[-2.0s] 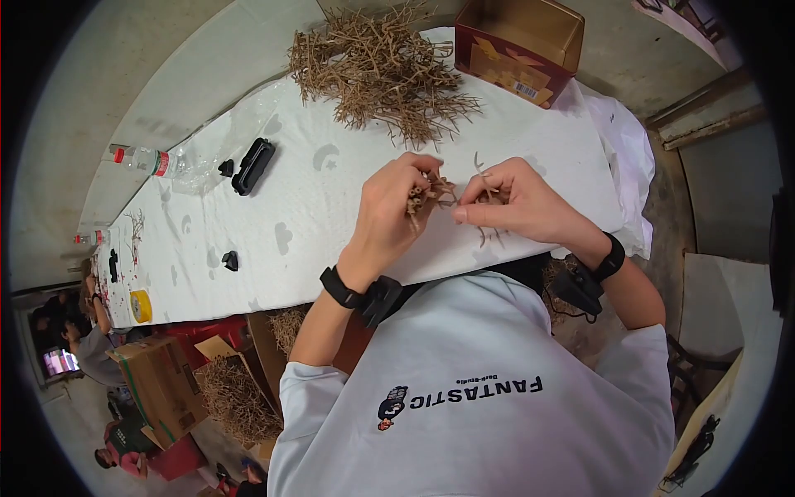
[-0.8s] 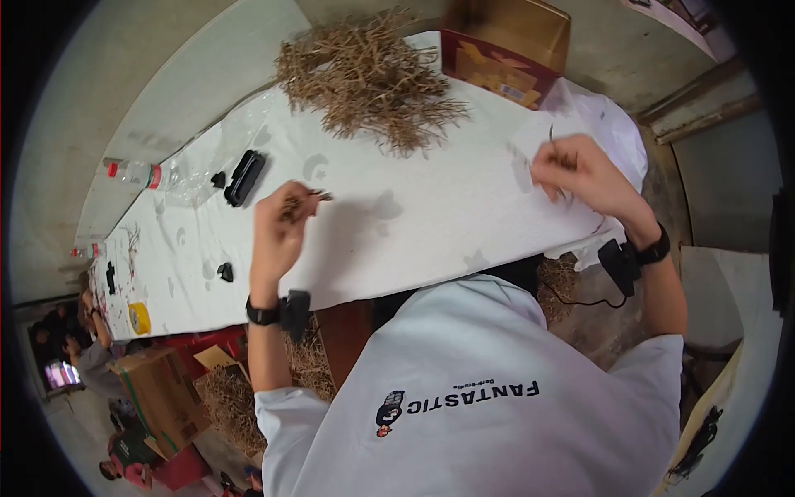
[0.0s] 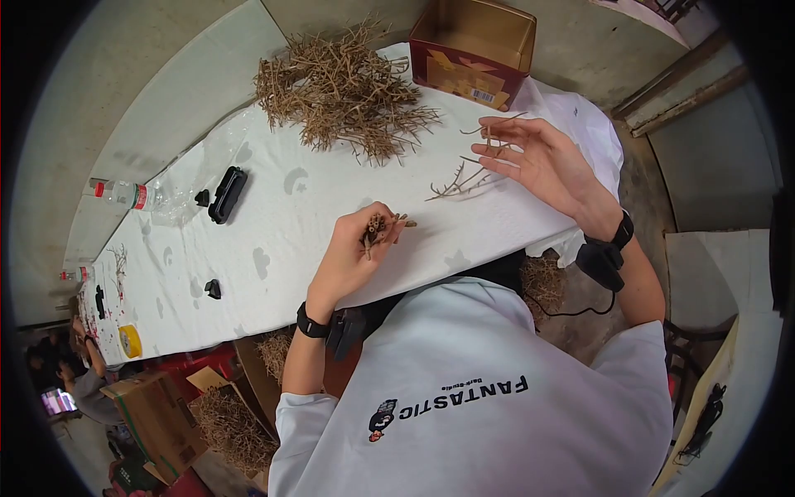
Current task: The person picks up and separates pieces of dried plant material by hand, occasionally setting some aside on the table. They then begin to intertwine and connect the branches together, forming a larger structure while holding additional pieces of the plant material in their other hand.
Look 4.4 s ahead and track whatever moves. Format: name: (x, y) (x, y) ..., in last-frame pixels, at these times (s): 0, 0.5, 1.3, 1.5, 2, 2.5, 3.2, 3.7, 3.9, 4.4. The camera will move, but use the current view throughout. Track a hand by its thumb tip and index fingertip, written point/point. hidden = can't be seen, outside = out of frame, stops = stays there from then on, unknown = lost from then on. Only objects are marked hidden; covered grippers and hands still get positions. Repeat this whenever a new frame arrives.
small bundle of dried stems: (378, 229) (385, 237) (403, 240) (392, 241) (285, 304) hidden hidden hidden hidden hidden
thin branched dried twig: (478, 168) (500, 178) (564, 211) (637, 280) hidden hidden hidden hidden hidden hidden
large tangled pile of dried twigs: (342, 96) (342, 96) (342, 96) (342, 96) (342, 96) (342, 96) (342, 96) (323, 75) (333, 70) (315, 102)
left hand: (392, 232)/(386, 229) (396, 239)/(389, 239) (419, 239)/(405, 244) (416, 245)/(403, 244) (304, 319)/(292, 302) (273, 387)/(278, 396) (300, 215)/(301, 204) (304, 114)/(312, 101) (282, 116)/(291, 107) (253, 118)/(247, 103)
right hand: (520, 120)/(487, 119) (529, 159)/(519, 157) (616, 190)/(597, 207) (638, 264)/(626, 275) (611, 294)/(609, 290) (575, 229)/(568, 221) (385, 141)/(394, 129) (393, 33)/(400, 29) outside outside

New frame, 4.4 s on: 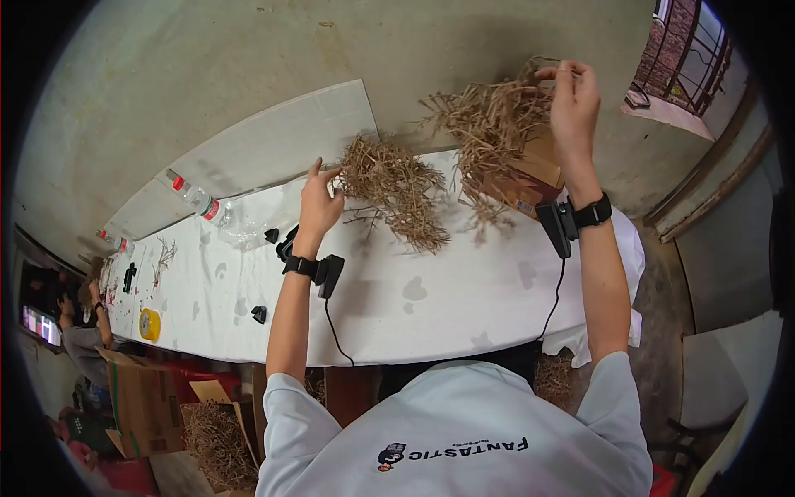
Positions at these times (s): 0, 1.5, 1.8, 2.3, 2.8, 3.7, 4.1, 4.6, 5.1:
large tangled pile of dried twigs: (391, 186) (423, 213) stops
clump of branched dried twigs: (494, 130) (479, 199) (424, 170) (481, 158) (550, 317) (528, 322) (522, 322) (500, 330) (523, 323)
left hand: (340, 185)/(338, 171) (461, 153)/(466, 157) (391, 112)/(399, 116) (428, 132)/(446, 139) (493, 250)/(494, 235) (485, 307)/(496, 298) (484, 325)/(494, 320) (487, 343)/(484, 345) (471, 332)/(459, 336)
right hand: (567, 63)/(559, 63) (507, 234)/(523, 190) (483, 258)/(481, 248) (500, 212)/(519, 175) (555, 302)/(547, 302) (525, 314)/(514, 312) (498, 327)/(507, 324) (496, 340)/(500, 328) (495, 330)/(500, 331)

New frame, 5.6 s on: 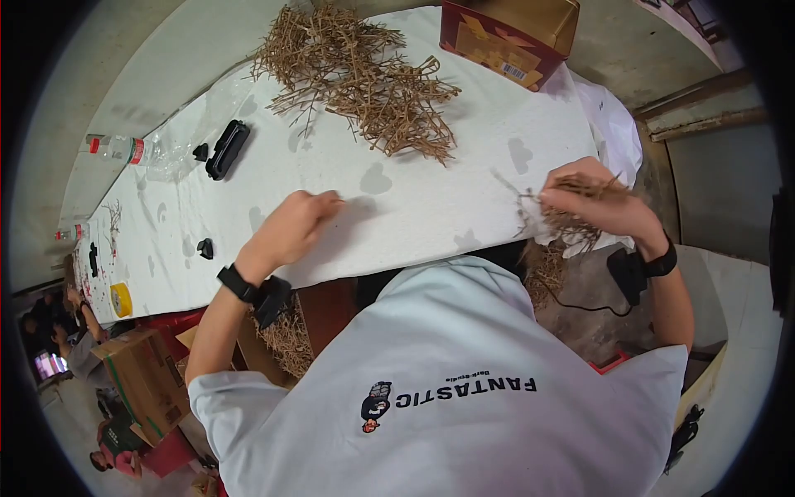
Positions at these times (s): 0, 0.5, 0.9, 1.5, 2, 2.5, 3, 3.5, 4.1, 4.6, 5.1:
clump of branched dried twigs: (571, 211) (556, 206) (570, 199) (546, 227) (591, 190) (538, 202) (526, 214) (514, 222) (530, 216) (560, 212) (524, 175)
thick bundle of straight dried stems: (325, 206) (415, 193) (452, 212) (400, 242) (296, 181) (388, 163) (453, 200) (423, 227) (399, 253) (204, 184) (363, 180)
left hand: (333, 210)/(326, 217) (458, 231)/(443, 206) (470, 220)/(458, 215) (395, 248)/(413, 237) (309, 178)/(307, 202) (426, 168)/(419, 185) (433, 193)/(448, 183) (413, 227)/(431, 212) (384, 264)/(411, 252) (216, 165)/(225, 165) (385, 152)/(390, 186)
right hand: (539, 206)/(546, 215) (525, 191)/(526, 207) (535, 181)/(538, 198) (522, 221)/(526, 227) (567, 162)/(568, 181) (493, 200)/(509, 211) (494, 225)/(502, 229) (489, 235)/(494, 239) (500, 258)/(505, 256) (542, 212)/(547, 216) (506, 168)/(505, 174)

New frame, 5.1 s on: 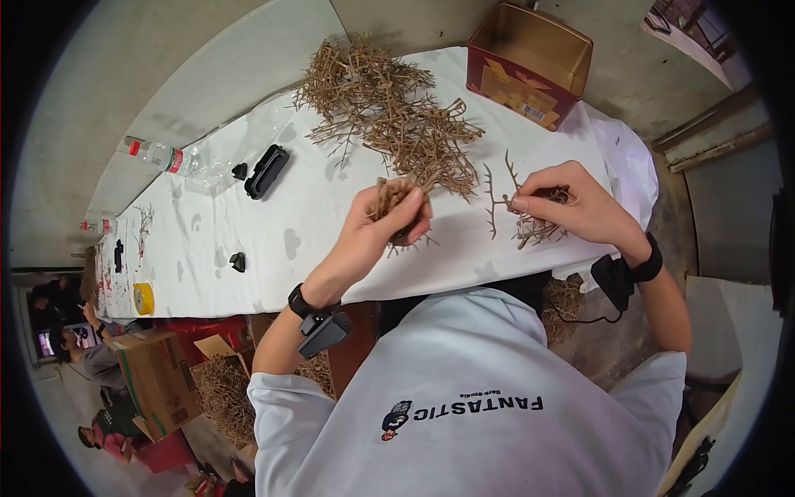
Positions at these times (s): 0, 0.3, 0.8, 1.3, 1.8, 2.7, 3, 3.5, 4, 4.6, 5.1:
clump of branched dried twigs: (537, 211) (541, 210) (526, 220) (506, 231) (512, 220) (502, 246) (503, 242) (507, 254) (508, 226) (522, 226) (540, 226)
thick bundle of straight dried stems: (396, 211) (420, 208) (436, 205) (430, 192) (410, 184) (439, 190) (430, 189) (424, 225) (383, 201) (474, 209) (482, 194)
left hand: (416, 188)/(419, 218) (424, 179)/(427, 210) (488, 203)/(477, 182) (472, 180)/(442, 207) (443, 172)/(415, 188) (478, 215)/(457, 198) (471, 195)/(444, 194) (435, 231)/(426, 228) (421, 216)/(403, 209) (494, 240)/(505, 196) (524, 225)/(495, 196)
right hand: (521, 205)/(521, 210) (525, 191)/(513, 193) (508, 185)/(494, 170) (500, 198)/(492, 174) (517, 166)/(517, 174) (495, 223)/(490, 218) (494, 199)/(493, 207) (523, 224)/(530, 230) (539, 174)/(542, 188) (552, 198)/(558, 196) (538, 228)/(539, 206)

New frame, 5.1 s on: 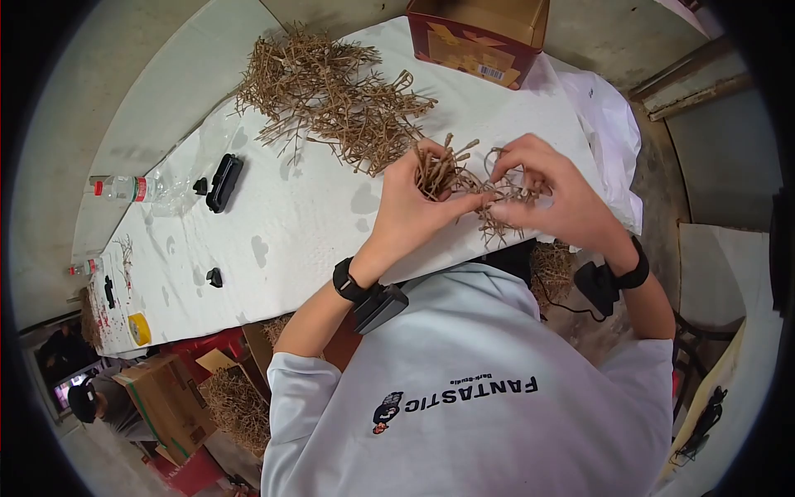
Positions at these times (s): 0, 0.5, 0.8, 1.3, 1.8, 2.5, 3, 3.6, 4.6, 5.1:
clump of branched dried twigs: (507, 199) (495, 201) (484, 221) (492, 195) (474, 200) (490, 191) (488, 181) (493, 222) (540, 205) (482, 206)
thick bundle of straight dried stems: (437, 171) (395, 180) (347, 152) (400, 181) (389, 182) (393, 189) (429, 211) (405, 209) (322, 237) (348, 216)
left hand: (489, 200)/(453, 172) (449, 204)/(416, 187) (400, 160)/(385, 157) (442, 192)/(438, 186) (434, 178)/(436, 176) (425, 194)/(416, 184) (454, 213)/(463, 205) (439, 214)/(432, 220) (347, 255)/(342, 250) (388, 227)/(382, 225)
right hand: (504, 202)/(503, 176) (494, 213)/(493, 200) (495, 220)/(488, 212) (500, 207)/(489, 195) (481, 210)/(480, 198) (493, 192)/(495, 189) (484, 192)/(488, 183) (469, 229)/(473, 220) (515, 214)/(529, 212) (478, 176)/(486, 190)

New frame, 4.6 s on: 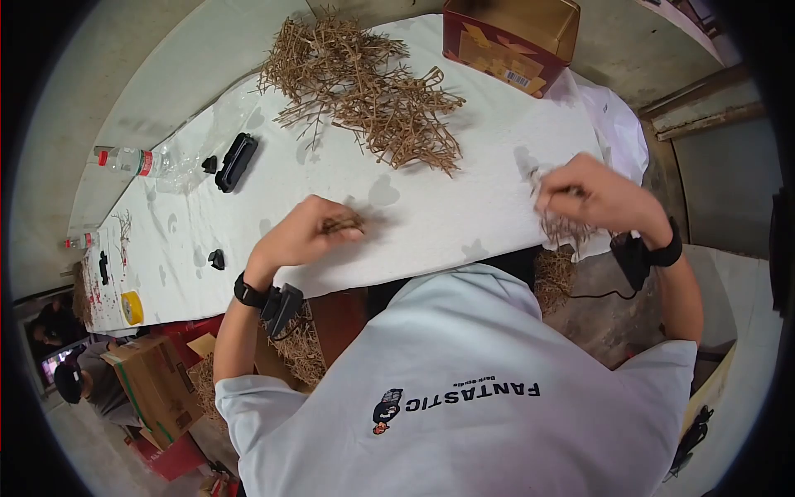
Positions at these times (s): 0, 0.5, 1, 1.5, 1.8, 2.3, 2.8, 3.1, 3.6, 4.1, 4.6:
clump of branched dried twigs: (562, 211) (511, 207) (501, 207) (506, 198) (516, 202) (510, 196) (517, 182) (521, 186) (508, 220) (534, 219) (500, 189)
thick bundle of straight dried stems: (340, 225) (377, 204) (411, 194) (436, 187) (438, 195) (429, 196) (421, 196) (419, 197) (415, 216) (325, 195) (330, 185)
left hand: (365, 245)/(359, 240) (418, 219)/(410, 216) (451, 215)/(433, 205) (477, 214)/(466, 205) (473, 213)/(464, 205) (472, 230)/(464, 189) (450, 211)/(447, 197) (444, 215)/(440, 208) (432, 228)/(442, 209) (322, 207)/(335, 200) (365, 189)/(361, 176)
right hand: (538, 217)/(550, 217) (511, 177)/(515, 191) (501, 184)/(497, 193) (491, 177)/(489, 184) (496, 194)/(496, 193) (493, 187)/(493, 187) (512, 193)/(504, 178) (516, 188)/(484, 152) (495, 214)/(483, 202) (533, 207)/(533, 210) (494, 179)/(491, 171)

